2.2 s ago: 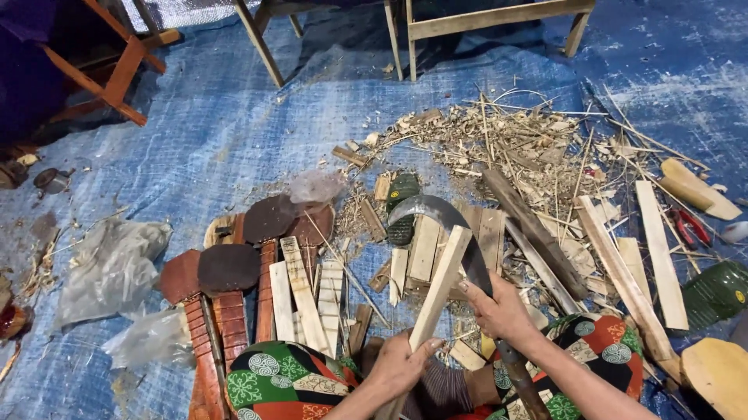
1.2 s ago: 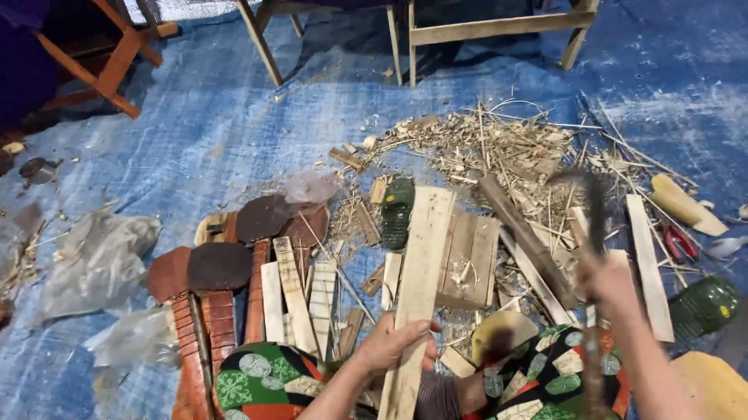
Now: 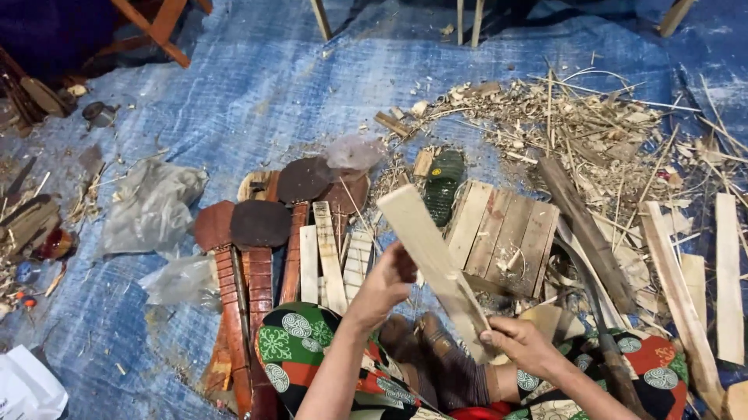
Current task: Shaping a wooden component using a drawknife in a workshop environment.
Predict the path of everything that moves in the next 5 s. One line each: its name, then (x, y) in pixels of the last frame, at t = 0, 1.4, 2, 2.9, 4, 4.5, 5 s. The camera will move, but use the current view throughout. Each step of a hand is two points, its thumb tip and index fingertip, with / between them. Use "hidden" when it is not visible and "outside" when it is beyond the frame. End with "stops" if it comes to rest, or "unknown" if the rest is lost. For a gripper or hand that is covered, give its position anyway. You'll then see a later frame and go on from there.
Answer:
pale wooden plank: (438, 271) (390, 257) (397, 262) (398, 270) (368, 240) (354, 243) (347, 243)
hooked billhook knife: (601, 321) (602, 295) (469, 308) (425, 288) (440, 313) (431, 298) (407, 270)
short tapered wood offcut: (424, 249) (424, 249) (424, 249) (424, 249) (424, 249) (424, 249) (404, 235)
left hand: (406, 291)/(413, 239) (390, 250)/(375, 225) (379, 254)/(383, 247) (391, 264)/(393, 256) (370, 258)/(357, 219) (361, 257)/(340, 221) (358, 256)/(331, 224)
right hand: (484, 338)/(479, 341) (609, 330)/(596, 312) (468, 333)/(467, 330) (429, 289)/(414, 276) (453, 333)/(456, 320) (424, 303)/(432, 300) (402, 281)/(408, 275)

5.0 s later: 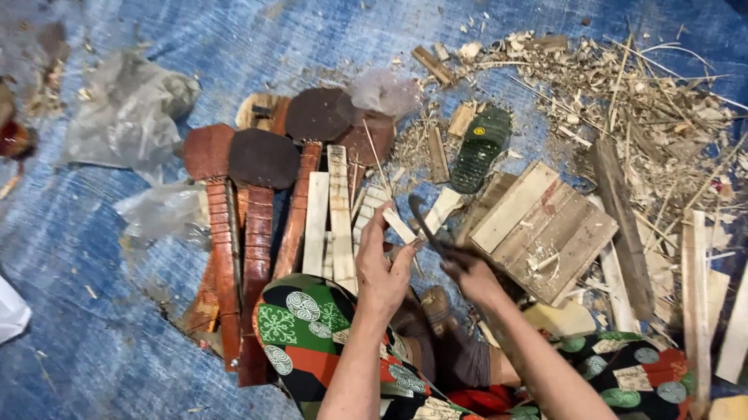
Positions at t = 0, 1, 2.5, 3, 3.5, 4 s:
pale wooden plank: (401, 229) (452, 220) (478, 217) (476, 219) (471, 210) (472, 212)
hooked billhook knife: (448, 257) (502, 252) stops
short tapered wood offcut: (439, 212) (431, 189) stops
left hand: (412, 245)/(384, 204) (452, 236)/(441, 194) (482, 232)/(470, 194) (477, 231)/(468, 193) (471, 231)/(466, 193) (471, 230)/(468, 193)
right hand: (437, 265)/(441, 257) (502, 253)/(495, 259) (491, 258)/(491, 220) stops

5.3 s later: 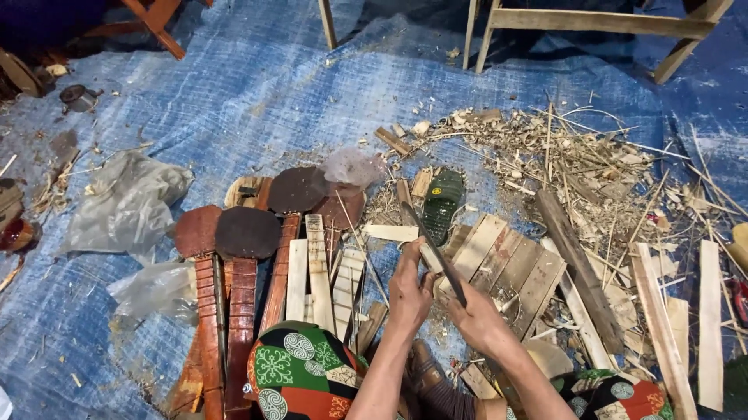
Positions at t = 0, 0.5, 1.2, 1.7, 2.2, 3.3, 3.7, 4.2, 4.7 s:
hooked billhook knife: (455, 286) (453, 284) (460, 290) (458, 290) (455, 289) (470, 292) (465, 287) (462, 288) (474, 288)
left hand: (431, 272)/(424, 238) (430, 272)/(423, 237) (434, 272)/(426, 237) (432, 277)/(421, 241) (426, 275)/(418, 243) (418, 282)/(411, 248) (418, 280)/(408, 250) (416, 277)/(405, 249) (403, 264)/(399, 243)
right hand: (451, 301)/(445, 260) (446, 297)/(441, 257) (446, 301)/(447, 264) (448, 301)/(447, 262) (447, 302)/(445, 262) (455, 303)/(455, 267) (452, 298)/(453, 272) (452, 303)/(447, 280) (460, 296)/(456, 295)

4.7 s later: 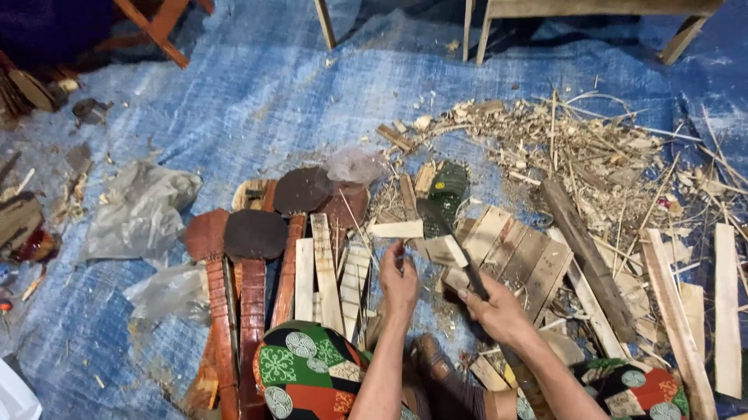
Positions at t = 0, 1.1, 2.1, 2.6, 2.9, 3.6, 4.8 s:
pale wooden plank: (443, 250) (425, 251) (420, 256) (417, 257) (417, 258) (415, 256) (414, 251)
hooked billhook knife: (477, 283) (453, 281) (451, 286) stops
left hand: (406, 261)/(402, 241) (409, 250)/(408, 248) (422, 252)/(410, 252) (416, 253)/(407, 253) (416, 254)/(406, 254) (412, 254)/(404, 254) (408, 250)/(403, 252)
right hand: (463, 292)/(459, 291) (444, 287)/(446, 266) (442, 291)/(447, 302) (441, 304)/(443, 308) (441, 300)/(450, 311) (440, 300)/(448, 311) (446, 309)/(443, 311)

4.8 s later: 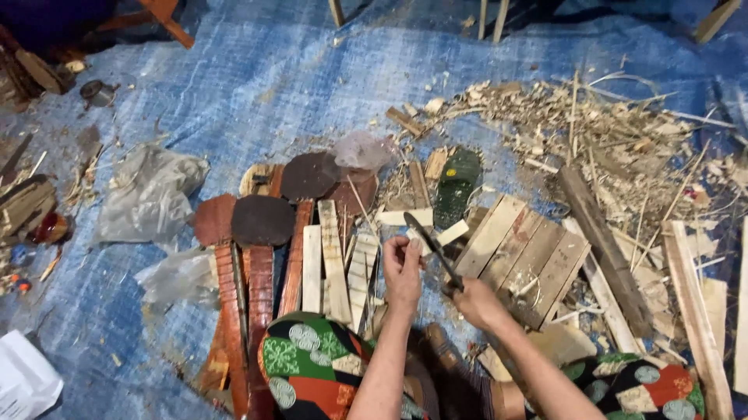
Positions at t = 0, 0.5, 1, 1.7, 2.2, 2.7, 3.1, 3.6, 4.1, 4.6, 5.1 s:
pale wooden plank: (418, 243) (414, 243) (412, 245) (409, 244) (416, 250) (413, 247) (412, 246) (416, 236) (453, 260) (448, 251) (424, 251)
hooked billhook knife: (455, 278) (461, 287) (454, 281) (452, 284) (457, 288) (469, 290) (486, 301) (494, 301) (506, 294) (483, 295) (481, 293)
left hand: (412, 242)/(407, 243) (408, 241)/(402, 243) (407, 242)/(402, 245) (403, 243)/(399, 247) (407, 245)/(403, 249) (403, 240)/(399, 244) (424, 248)/(399, 228) (416, 248)/(410, 225) (442, 264)/(455, 252) (444, 258)/(440, 235) (442, 261)/(420, 234)
right hand: (452, 300)/(449, 303) (447, 299)/(446, 300) (448, 292)/(457, 306) (447, 293)/(455, 306) (457, 306)/(460, 307) (465, 302)/(464, 315) (476, 312)/(479, 329) (483, 312)/(485, 324) (507, 291)/(487, 282) (473, 281)/(466, 250) (477, 285)/(459, 266)

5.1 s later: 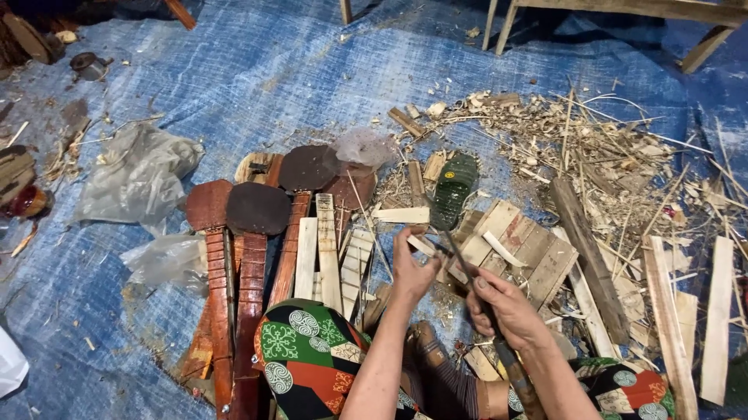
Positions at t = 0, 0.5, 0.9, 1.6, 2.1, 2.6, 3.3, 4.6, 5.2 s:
pale wooden plank: (425, 246) (413, 241) (413, 236) (423, 236) (415, 234) (414, 235) (408, 232) (412, 238) (414, 236)
hooked billhook knife: (477, 292) (483, 300) (479, 319) (535, 310) (452, 350) (478, 336) (478, 336) (468, 346) (488, 339)
left hand: (443, 257)/(422, 230) (407, 262)/(399, 216) (410, 258)/(399, 211) (437, 249)/(412, 214) (419, 237)/(397, 213) (425, 235)/(399, 215) (426, 236)/(399, 215) (404, 237)/(388, 214) (399, 239)/(384, 212)
right hand: (477, 282)/(459, 264) (487, 304)/(474, 304) (479, 338)/(464, 309) (524, 317)/(530, 294) (454, 364)/(454, 337) (532, 299)/(561, 288) (546, 286)/(543, 298) (509, 383)/(491, 359) (502, 382)/(491, 371)

